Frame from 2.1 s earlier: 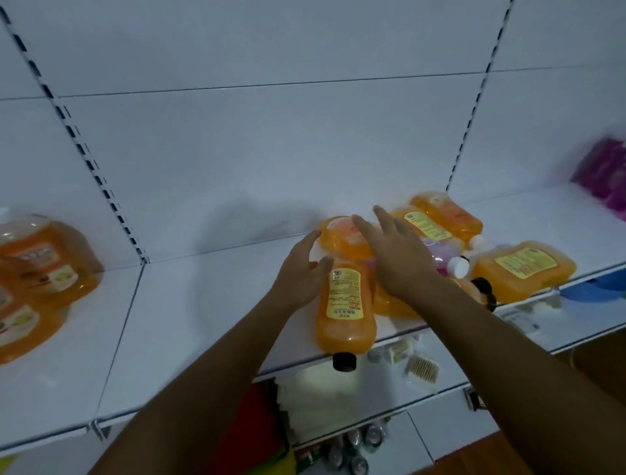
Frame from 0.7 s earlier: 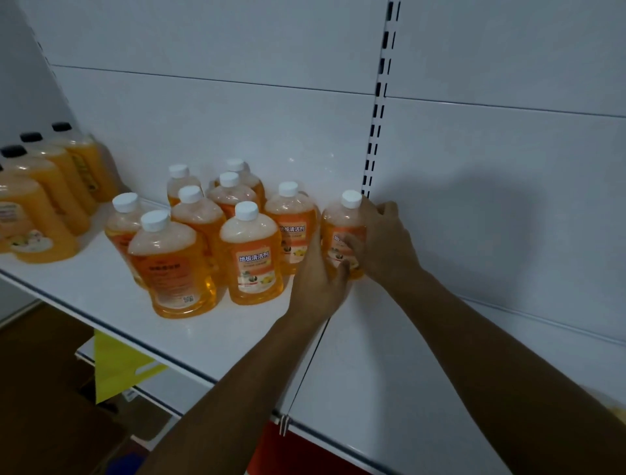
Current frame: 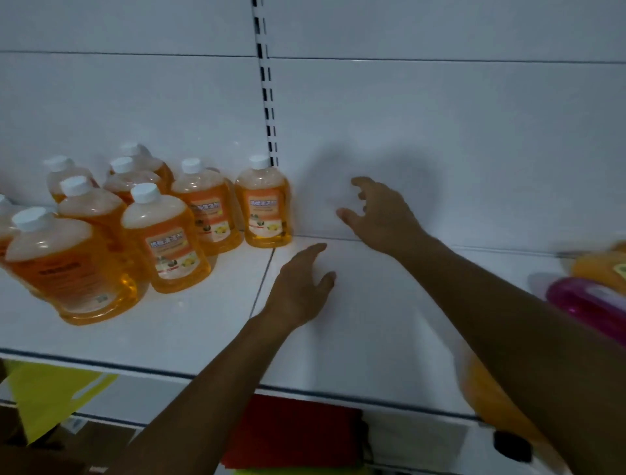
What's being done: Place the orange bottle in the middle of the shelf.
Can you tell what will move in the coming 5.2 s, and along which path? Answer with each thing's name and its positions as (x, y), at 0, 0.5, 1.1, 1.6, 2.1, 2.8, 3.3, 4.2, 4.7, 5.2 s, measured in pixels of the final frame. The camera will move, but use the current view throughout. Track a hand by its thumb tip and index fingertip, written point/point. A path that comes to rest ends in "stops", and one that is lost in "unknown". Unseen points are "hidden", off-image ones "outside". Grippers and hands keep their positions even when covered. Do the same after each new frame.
black-capped orange bottle: (497, 404) (518, 381) (451, 365) (33, 428) outside outside outside outside outside outside
left hand: (333, 268)/(323, 239) (485, 347)/(473, 315) (422, 372)/(428, 350) (51, 451)/outside outside outside outside outside outside outside/(171, 377)
right hand: (336, 209)/(352, 178) (526, 341)/(514, 319) (440, 425)/(439, 333) outside outside outside outside outside outside outside/(248, 370)

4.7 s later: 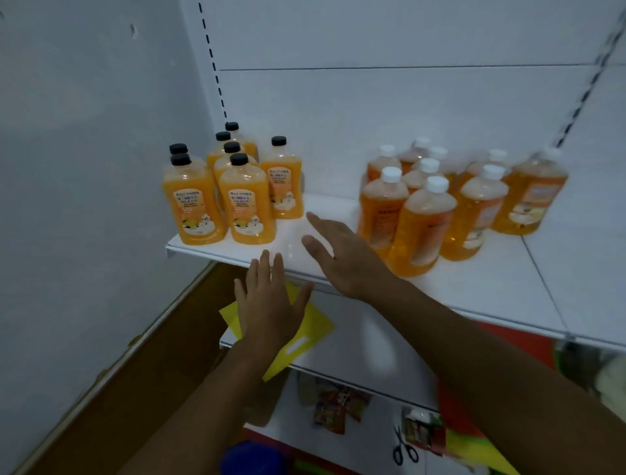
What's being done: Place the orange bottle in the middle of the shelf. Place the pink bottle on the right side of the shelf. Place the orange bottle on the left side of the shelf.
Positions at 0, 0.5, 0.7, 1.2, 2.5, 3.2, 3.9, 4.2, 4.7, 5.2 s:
left hand: (310, 281)/(275, 251) outside/(568, 315) outside outside outside outside outside outside outside outside
right hand: (305, 234)/(310, 207) outside outside outside unknown

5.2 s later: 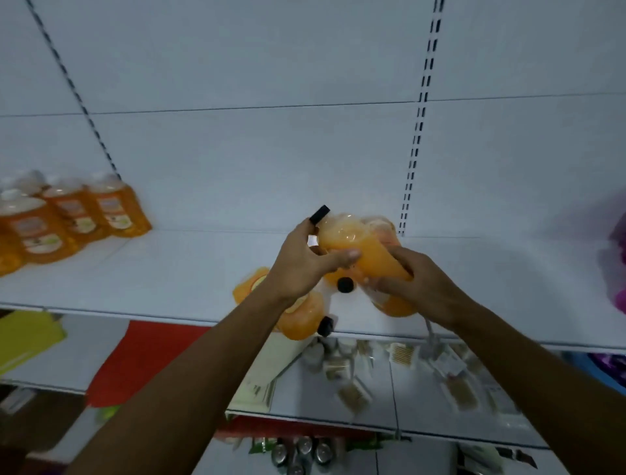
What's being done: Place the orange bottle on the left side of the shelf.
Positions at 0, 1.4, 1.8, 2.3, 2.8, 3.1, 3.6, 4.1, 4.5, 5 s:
black-capped orange bottle: (364, 260) outside outside outside outside outside stops
black-capped orange bottle: (291, 309) (291, 309) (291, 309) (291, 309) (291, 309) (291, 309) (291, 309) (291, 309) (286, 302) (226, 268)
left hand: (361, 252)/(333, 213) outside outside outside outside outside outside (154, 296)/(170, 263) (266, 321)/(293, 269) (207, 288)/(222, 255)
right hand: (366, 277)/(364, 254) outside outside outside outside outside outside (184, 312)/(211, 287) (276, 320)/(309, 282) (211, 278)/(248, 244)

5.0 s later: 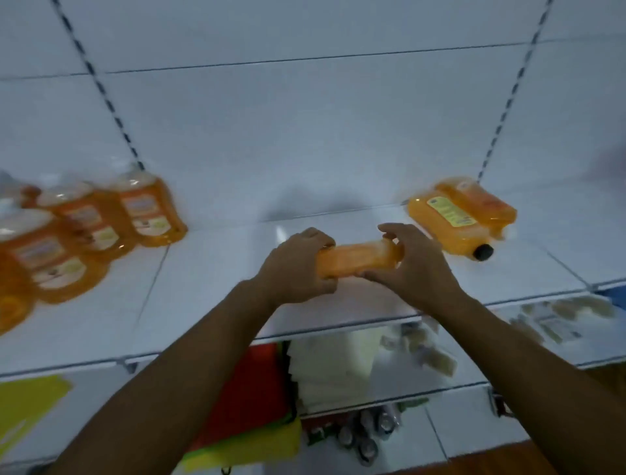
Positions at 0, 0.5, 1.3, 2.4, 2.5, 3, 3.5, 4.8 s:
black-capped orange bottle: (357, 259) outside outside outside outside outside outside outside
left hand: (342, 286)/(335, 245) outside outside outside outside outside outside (423, 220)/(408, 188)
right hand: (355, 273)/(378, 226) outside outside outside outside outside outside (435, 252)/(462, 215)

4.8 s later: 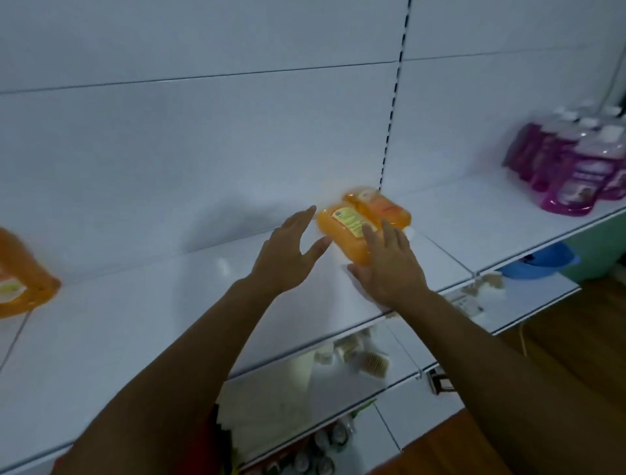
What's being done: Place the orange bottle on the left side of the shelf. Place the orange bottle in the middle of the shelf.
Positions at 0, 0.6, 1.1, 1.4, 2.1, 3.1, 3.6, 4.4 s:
black-capped orange bottle: (349, 230) (311, 244) (24, 414) outside hidden outside outside outside
left hand: (328, 236)/(312, 204) (290, 276)/(287, 223) (31, 443)/outside outside unknown
right hand: (347, 265)/(367, 224) (315, 270)/(328, 235) (2, 451)/(29, 365) outside unknown

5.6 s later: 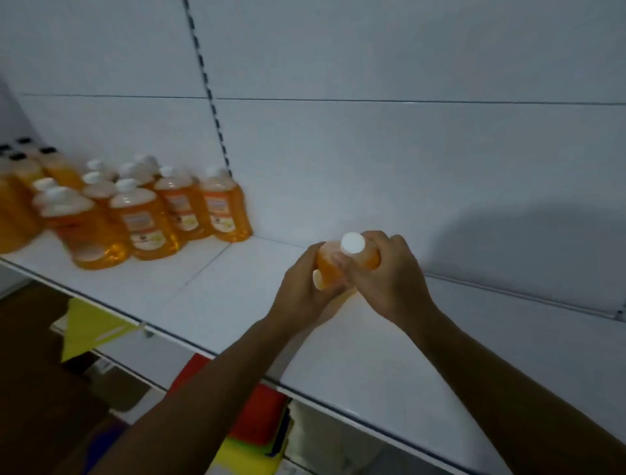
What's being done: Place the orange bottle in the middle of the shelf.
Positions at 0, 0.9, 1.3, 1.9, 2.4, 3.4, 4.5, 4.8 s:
white-capped orange bottle: (346, 262) (178, 218) (180, 218) (214, 224) (401, 239) (512, 254) hidden hidden
left hand: (355, 277)/(342, 248) (203, 231)/(184, 202) (207, 240)/(191, 218) (233, 257)/(227, 233) (399, 274)/(397, 245) (484, 294)/(456, 257) (217, 227)/(207, 212) (225, 235)/(216, 221)
right hand: (332, 253)/(356, 233) (183, 222)/(200, 186) (183, 224)/(203, 184) (217, 231)/(247, 200) (400, 237)/(434, 213) (496, 268)/(570, 228) (204, 216)/(224, 179) (217, 212)/(235, 182)

